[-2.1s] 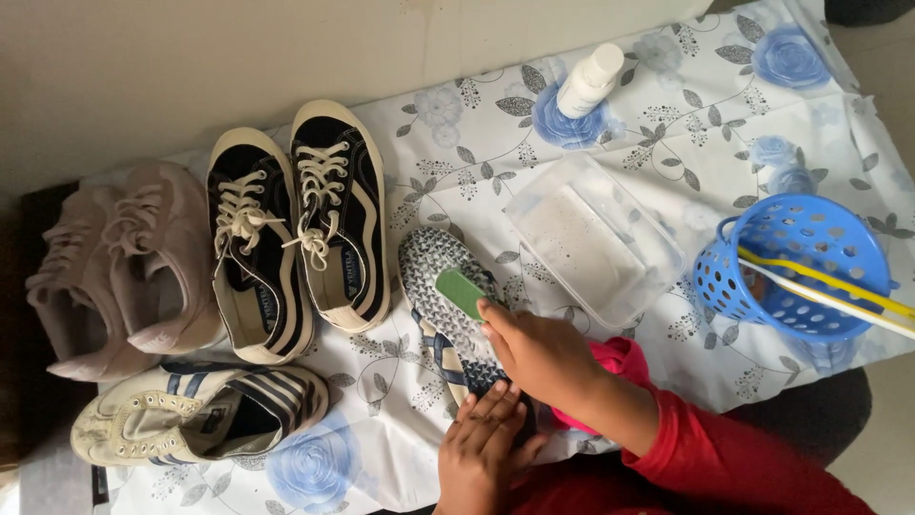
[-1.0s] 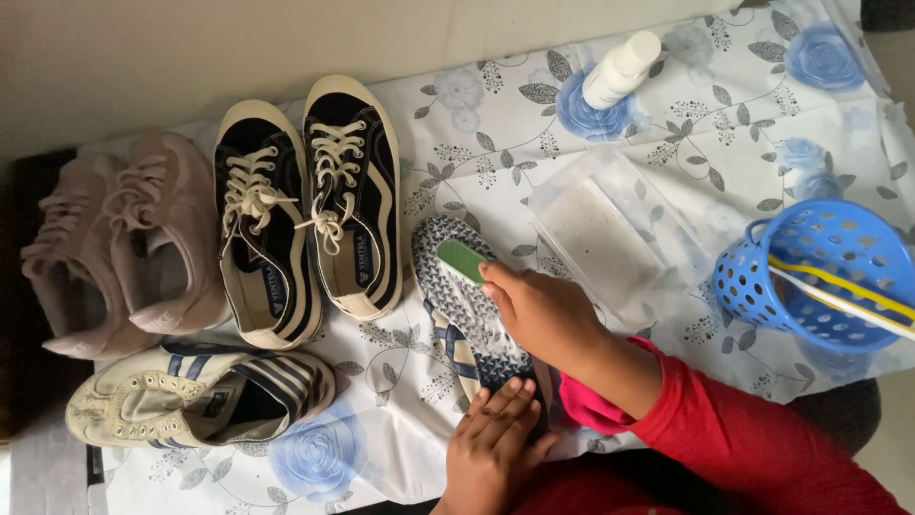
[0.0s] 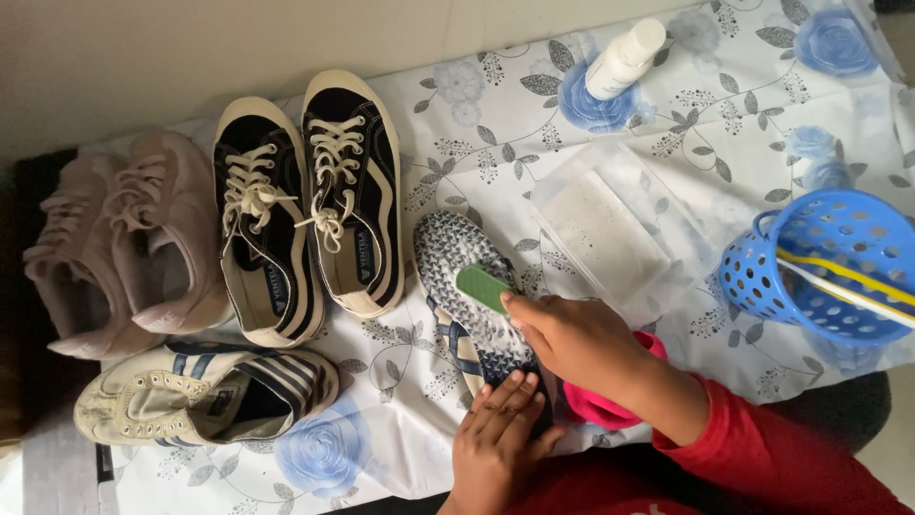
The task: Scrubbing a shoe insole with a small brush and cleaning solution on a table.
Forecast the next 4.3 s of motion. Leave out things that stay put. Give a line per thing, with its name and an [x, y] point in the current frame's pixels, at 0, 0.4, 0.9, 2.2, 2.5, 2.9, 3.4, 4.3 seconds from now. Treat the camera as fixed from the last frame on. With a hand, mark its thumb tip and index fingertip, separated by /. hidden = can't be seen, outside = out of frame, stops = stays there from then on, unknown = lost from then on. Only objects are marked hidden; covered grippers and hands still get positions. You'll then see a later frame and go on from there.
green scrub brush with white bristles: [489, 290] [511, 328] [470, 258] [471, 237] [443, 226] [455, 261] [486, 317] [476, 291]
right hand: [525, 323]/[508, 300] [549, 361]/[531, 339] [499, 285]/[489, 262] [493, 268]/[490, 246] [469, 257]/[459, 230] [487, 292]/[471, 267] [526, 348]/[503, 321] [508, 307]/[494, 291]

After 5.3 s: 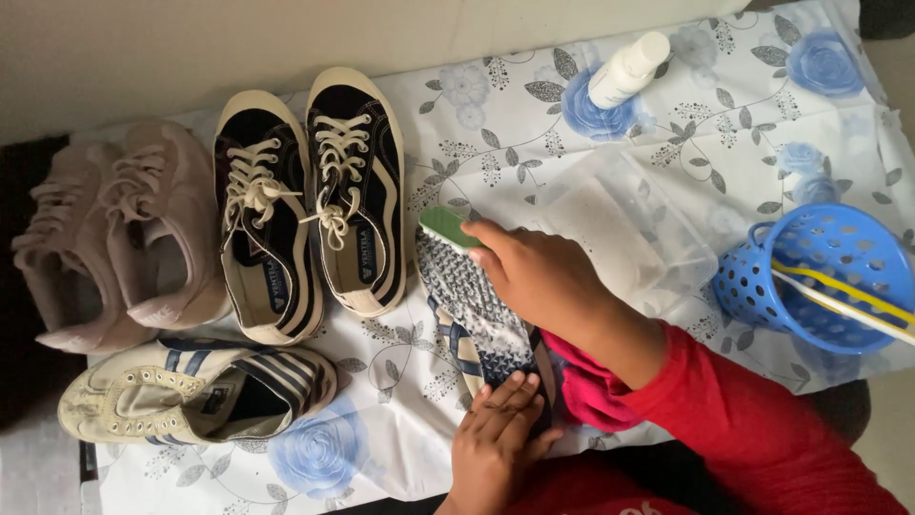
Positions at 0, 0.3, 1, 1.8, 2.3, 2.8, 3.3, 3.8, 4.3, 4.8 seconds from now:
green scrub brush with white bristles: [453, 230] [444, 242] [429, 241] [474, 246] [490, 286] [455, 253] [469, 233] [462, 230] [467, 243] [475, 287]
left hand: [560, 427]/[541, 402] [560, 425]/[541, 400] [564, 422]/[543, 398] [564, 423]/[544, 398] [562, 422]/[543, 396] [560, 423]/[541, 396] [560, 425]/[542, 396] [559, 423]/[541, 383] stops
right hand: [482, 256]/[470, 228] [474, 267]/[450, 240] [457, 267]/[433, 239] [510, 275]/[483, 239] [519, 318]/[499, 286] [487, 284]/[461, 254] [502, 272]/[481, 230] [512, 265]/[474, 231] [505, 273]/[474, 245] [517, 310]/[480, 288]

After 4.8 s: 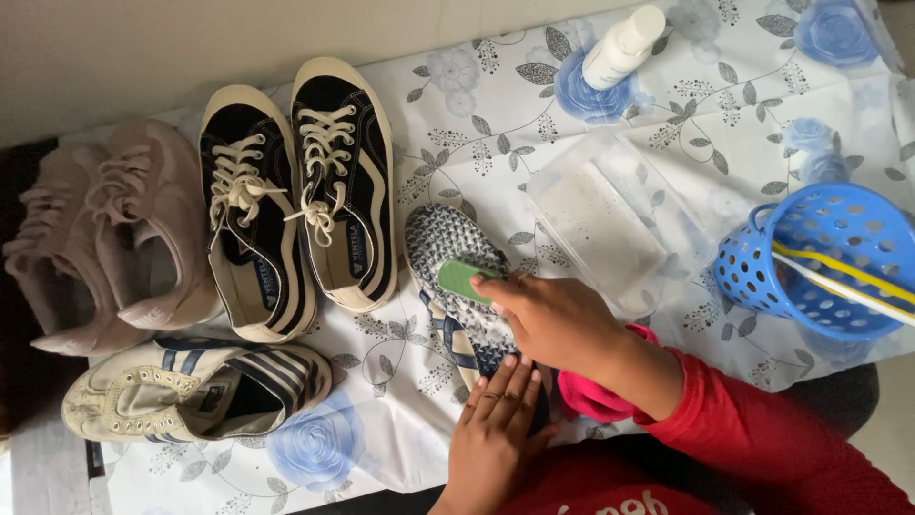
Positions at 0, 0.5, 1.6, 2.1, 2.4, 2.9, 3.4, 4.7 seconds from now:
green scrub brush with white bristles: [469, 282] [445, 231] [478, 315] [479, 280] [489, 296] [497, 334] [483, 291] [521, 346]
left hand: [557, 423]/[536, 375] [551, 420]/[535, 378] [542, 423]/[532, 378] [545, 419]/[533, 385] [546, 421]/[533, 386] [545, 421]/[540, 398] stops
right hand: [512, 304]/[474, 282] [479, 257]/[456, 228] [503, 333]/[493, 316] [505, 308]/[491, 284] [514, 319]/[500, 299] [525, 355]/[508, 335] [517, 315]/[492, 294] [555, 365]/[528, 343]

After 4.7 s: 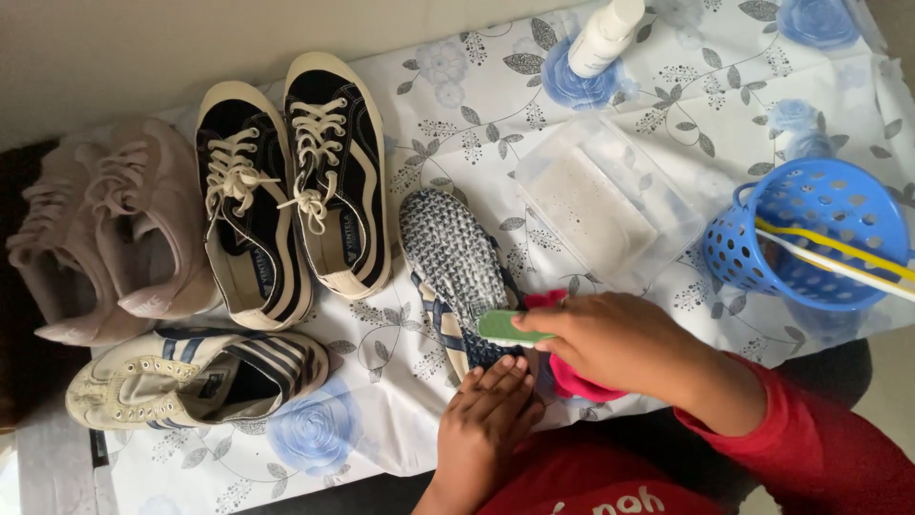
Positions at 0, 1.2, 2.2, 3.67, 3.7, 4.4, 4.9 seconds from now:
green scrub brush with white bristles: [512, 328] [638, 222] [618, 238] [588, 260] [584, 264] [587, 261] [591, 274]
clear plastic container: [595, 207] [595, 207] [594, 239] [585, 246] stops
left hand: [539, 403]/[532, 380] [630, 374]/[630, 330] [594, 355]/[597, 348] [583, 351]/[584, 327] [578, 349]/[578, 321] [593, 333]/[558, 282] [592, 333]/[556, 279]
right hand: [546, 344]/[519, 324] [661, 247]/[663, 267] [663, 275]/[639, 246] [622, 302]/[592, 268] [624, 304]/[592, 269] [645, 323]/[592, 276] [639, 334]/[601, 301]

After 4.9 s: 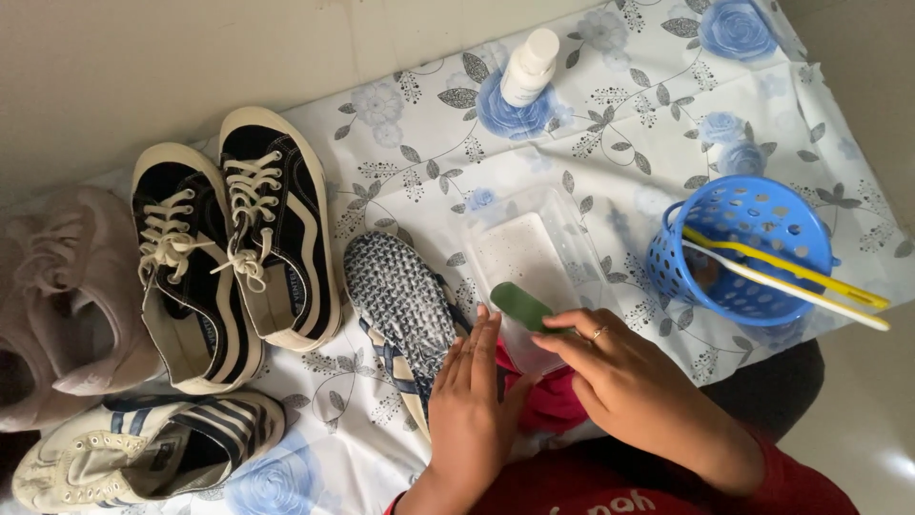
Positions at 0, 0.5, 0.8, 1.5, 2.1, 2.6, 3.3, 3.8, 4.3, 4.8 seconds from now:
green scrub brush with white bristles: [528, 310] [540, 275] [533, 274] [526, 277] [523, 303] [523, 297] [517, 306] stops
right hand: [578, 367]/[538, 338] [582, 338]/[541, 302] [562, 347]/[533, 318] [585, 332]/[539, 300] [570, 347]/[534, 314] [561, 358]/[534, 342] [549, 368]/[535, 382] [548, 368]/[532, 376] [548, 368]/[521, 361] [544, 366]/[515, 347]

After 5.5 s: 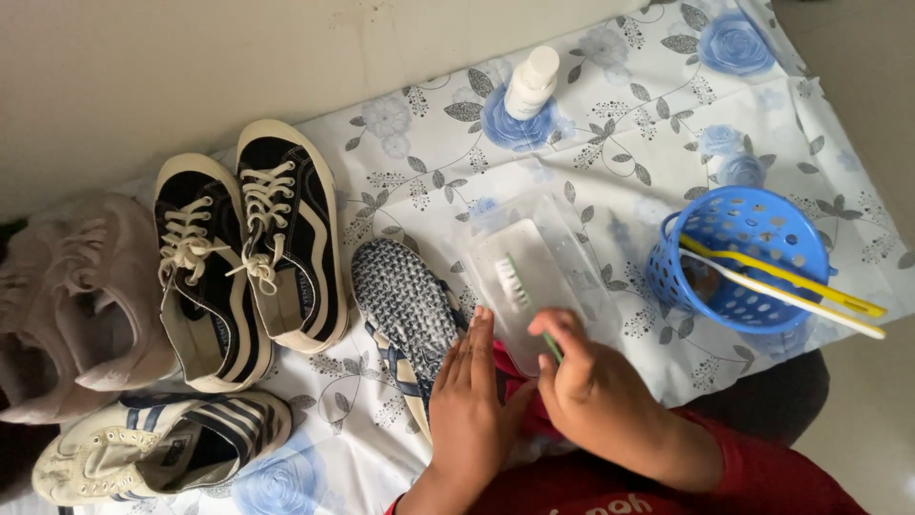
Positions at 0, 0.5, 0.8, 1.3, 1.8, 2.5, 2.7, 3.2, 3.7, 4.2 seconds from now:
green scrub brush with white bristles: [523, 296] [529, 296] [514, 313] [517, 316] [516, 312] [531, 280] [515, 294] [526, 284] [512, 302] [458, 319]
left hand: [538, 375]/[485, 318] [539, 375]/[486, 317] [540, 376]/[484, 317] [541, 376]/[495, 324] [536, 376]/[496, 336] [541, 379]/[499, 341] [542, 376]/[497, 340] [541, 375]/[498, 341] [535, 379]/[498, 342] [515, 448]/[516, 426]
right hand: [547, 358]/[544, 321] [555, 361]/[552, 314] [548, 363]/[548, 312] [552, 365]/[540, 319] [549, 366]/[540, 318] [557, 338]/[561, 282] [553, 337]/[562, 277] [564, 335]/[575, 274] [552, 353]/[556, 277] [521, 366]/[494, 326]

